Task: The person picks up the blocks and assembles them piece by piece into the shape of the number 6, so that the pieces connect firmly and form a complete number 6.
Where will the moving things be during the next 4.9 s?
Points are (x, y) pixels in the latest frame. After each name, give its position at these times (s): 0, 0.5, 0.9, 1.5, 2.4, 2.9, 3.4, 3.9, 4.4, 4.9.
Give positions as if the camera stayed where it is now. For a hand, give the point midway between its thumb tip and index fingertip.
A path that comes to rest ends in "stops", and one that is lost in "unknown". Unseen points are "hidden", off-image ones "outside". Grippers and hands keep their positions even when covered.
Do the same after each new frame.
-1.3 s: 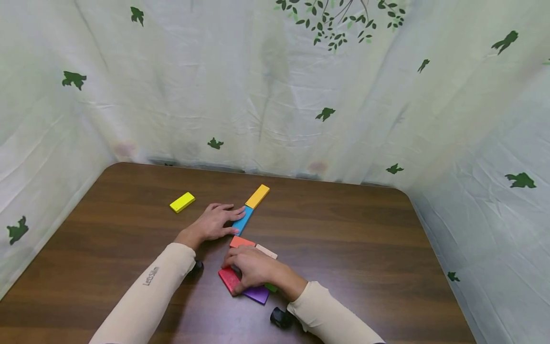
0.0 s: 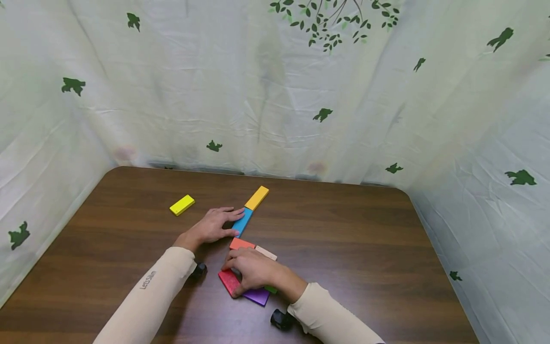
yellow block: (182, 204) (182, 204) (182, 204) (184, 203) (185, 204) (185, 205) (189, 210) (197, 221) (201, 227) (206, 232)
left hand: (234, 223) (234, 223) (223, 215) (182, 200) (180, 204) (177, 205) (182, 210) (190, 220) (194, 229) (198, 232)

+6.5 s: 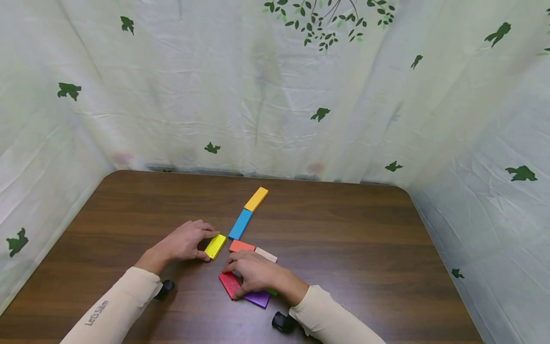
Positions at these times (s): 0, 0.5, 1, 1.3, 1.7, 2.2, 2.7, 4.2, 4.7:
left hand: (207, 246) (209, 249) (212, 251) (214, 250) (215, 251) (216, 250) (215, 249) (226, 235) (227, 237)

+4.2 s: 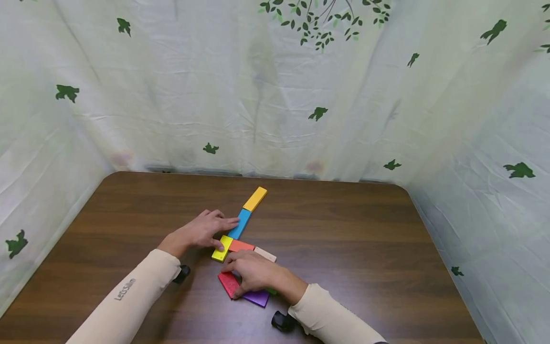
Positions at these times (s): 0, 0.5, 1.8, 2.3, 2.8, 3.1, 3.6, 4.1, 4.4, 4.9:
red block: (229, 284) (229, 285) (224, 284) (223, 282) (223, 281) (220, 281) (215, 279) stops
right hand: (219, 285) (219, 286) (214, 284) (213, 282) (216, 281) (215, 282) (210, 279) stops

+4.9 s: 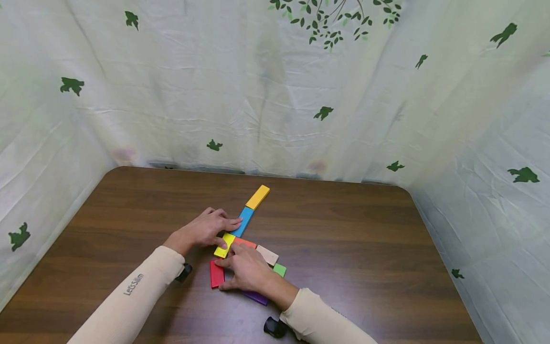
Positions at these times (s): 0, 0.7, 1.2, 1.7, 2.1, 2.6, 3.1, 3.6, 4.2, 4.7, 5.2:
purple block: (256, 297) (256, 297) (256, 297) (256, 297) (256, 297) (256, 297) (256, 293) (250, 293) (239, 296) (232, 296) (229, 295)
right hand: (208, 276) (208, 276) (209, 276) (208, 276) (220, 267) (246, 283) (250, 294) (243, 295) (233, 298) (226, 298) (223, 296)

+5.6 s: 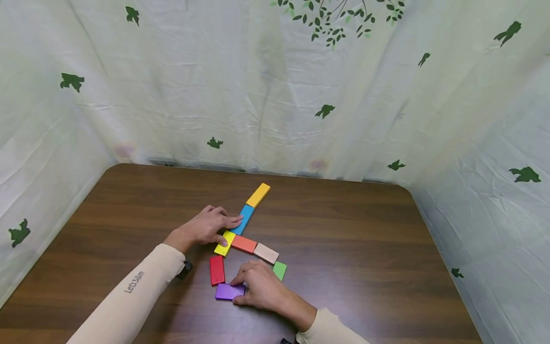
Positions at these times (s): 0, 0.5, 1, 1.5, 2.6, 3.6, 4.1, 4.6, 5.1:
green block: (279, 271) (279, 271) (276, 276) (275, 276) (267, 281) (259, 277) stops
right hand: (224, 293) (229, 288) (263, 270) (270, 277) (260, 283) (251, 279) (250, 279) (259, 261) (259, 253)

